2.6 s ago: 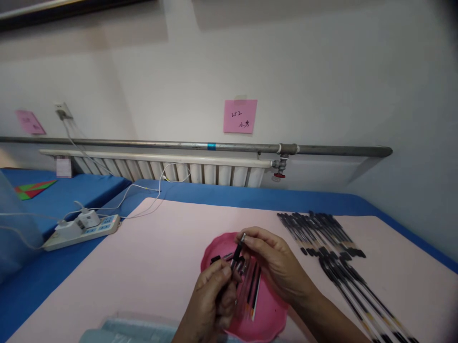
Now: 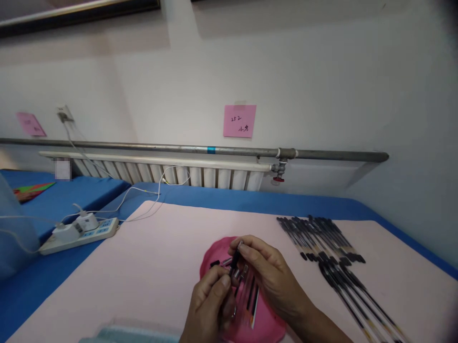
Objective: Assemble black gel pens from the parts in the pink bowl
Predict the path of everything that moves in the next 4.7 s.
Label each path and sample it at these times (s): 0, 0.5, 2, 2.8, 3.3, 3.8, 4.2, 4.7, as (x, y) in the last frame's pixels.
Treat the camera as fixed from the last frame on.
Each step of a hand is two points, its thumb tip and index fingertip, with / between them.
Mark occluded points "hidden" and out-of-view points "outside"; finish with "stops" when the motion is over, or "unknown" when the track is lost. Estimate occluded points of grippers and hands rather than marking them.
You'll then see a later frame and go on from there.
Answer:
silver pen tip cone: (240, 244) (228, 233) outside outside outside outside outside outside
left hand: (229, 271)/(234, 286) (228, 268)/(237, 276) outside outside outside outside outside outside
right hand: (240, 246)/(231, 247) (228, 259)/(218, 260) unknown

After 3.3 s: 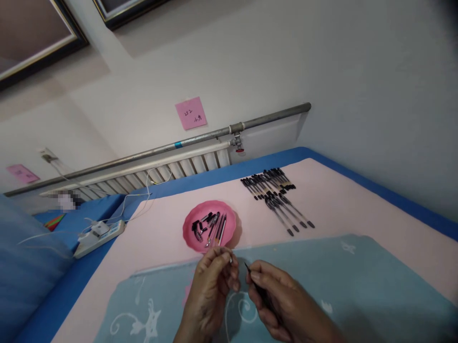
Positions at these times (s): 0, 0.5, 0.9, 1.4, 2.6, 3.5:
black gel pen: (265, 297) (261, 301) (266, 308) (267, 305) (260, 313) (254, 301)
silver pen tip cone: (231, 259) (237, 268) (241, 271) (224, 260) (224, 261) (227, 264)
left hand: (231, 252)/(233, 250) (239, 262)/(238, 270) (243, 267)/(242, 274) (223, 256)/(220, 255) (221, 253)/(222, 255) (233, 266)/(230, 264)
right hand: (247, 270)/(250, 284) (248, 291)/(242, 279) (252, 298)/(248, 281) (249, 278)/(245, 272) (241, 284)/(228, 271) (242, 288)/(240, 283)

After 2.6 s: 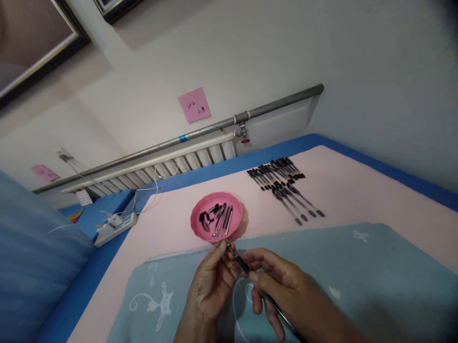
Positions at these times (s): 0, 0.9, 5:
black gel pen: (266, 295) (261, 285) hidden
left hand: (228, 241)/(229, 243) (239, 253)/(237, 251) (215, 233)/(214, 230)
right hand: (248, 269)/(235, 257) (249, 272)/(247, 268) unknown

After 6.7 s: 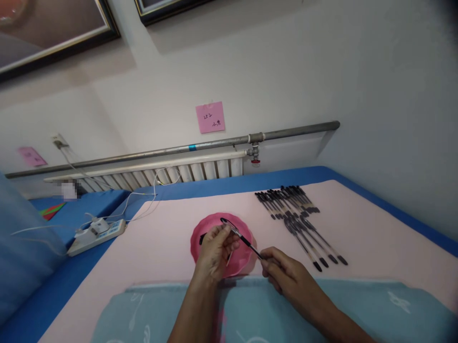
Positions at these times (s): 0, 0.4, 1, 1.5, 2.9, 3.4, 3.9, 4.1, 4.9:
black gel pen: (259, 254) (265, 251) (333, 238) hidden (324, 236) stops
clear and black pen cap: (228, 225) (249, 233) (313, 218) hidden (309, 219) stops
clear pen barrel: hidden hidden hidden hidden (218, 248) (213, 240) (214, 235) (212, 228) (213, 230)
black ink refill: hidden hidden hidden hidden (209, 230) (209, 230) (209, 230) (209, 230) (231, 186)
left hand: (233, 224)/(230, 228) (254, 236)/(250, 237) (224, 230)/(221, 227) (185, 220)/(185, 219) (201, 227)/(204, 228) (218, 241)/(215, 240) (215, 237)/(212, 233) (211, 231)/(209, 228) (214, 231)/(214, 231)
right hand: (262, 258)/(261, 266) (272, 252)/(267, 257) (336, 235)/(329, 239) (301, 229)/(293, 225) (233, 245)/(230, 253) (221, 238)/(217, 241) (219, 221)/(212, 223) (216, 220)/(216, 228) (235, 190)/(235, 194)

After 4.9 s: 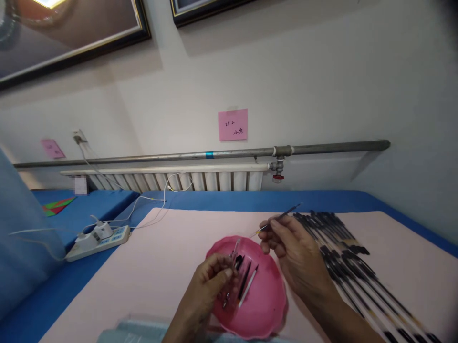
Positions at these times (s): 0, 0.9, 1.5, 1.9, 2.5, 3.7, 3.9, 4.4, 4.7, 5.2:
clear pen barrel: (232, 262) (240, 269) (198, 250) (195, 249) (195, 247) (212, 253) (207, 251) (211, 255) stops
black ink refill: (276, 220) (258, 234) (188, 235) (183, 236) (180, 242) (193, 255) (193, 255) (201, 255) (198, 252) (197, 252)
small black end plug: hidden hidden hidden hidden (242, 241) (227, 257) (223, 256) (228, 263) stops
left hand: (236, 268)/(234, 265) (240, 275)/(239, 272) (198, 244)/(195, 240) (196, 244)/(193, 242) (199, 245)/(196, 245) (216, 252)/(210, 252) (216, 253)/(210, 252) stops
right hand: (270, 219)/(268, 224) (253, 236)/(253, 242) (240, 258)/(233, 264) (235, 283)/(233, 289) (243, 241)/(241, 241) (235, 261)/(227, 263) (233, 264)/(225, 265) (228, 263)/(228, 268) (230, 265)/(228, 272) (231, 266)/(231, 275)

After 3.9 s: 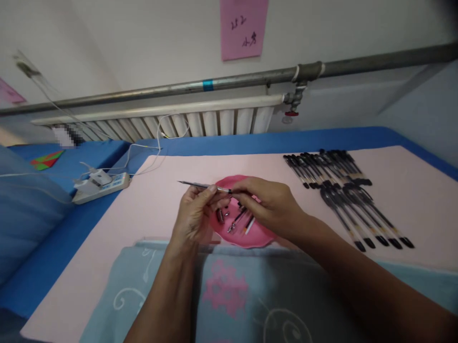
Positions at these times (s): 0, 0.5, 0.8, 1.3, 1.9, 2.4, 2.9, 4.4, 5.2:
clear pen barrel: (213, 189) (218, 192) (217, 191) (218, 193) (209, 194) (219, 198) (236, 203) (235, 204) (208, 199)
black ink refill: (199, 185) (205, 187) (204, 187) (204, 188) (201, 182) (220, 183) (241, 191) (239, 193) (214, 183)
black rubber pen grip: (245, 205) (245, 205) (245, 205) (245, 205) (245, 205) (245, 204) (259, 168) (244, 182) (215, 180)
left hand: (224, 188)/(216, 189) (226, 188)/(218, 190) (225, 189)/(218, 190) (226, 187)/(219, 192) (216, 189)/(214, 188) (226, 193)/(229, 192) (241, 192)/(245, 198) (240, 193)/(238, 203) (211, 180)/(217, 178)
right hand: (242, 197)/(233, 199) (236, 198)/(235, 202) (237, 200)/(235, 206) (238, 201)/(237, 208) (250, 194)/(250, 201) (247, 203)/(246, 213) (263, 163)/(262, 162) (245, 182)/(244, 177) (234, 199)/(230, 202)

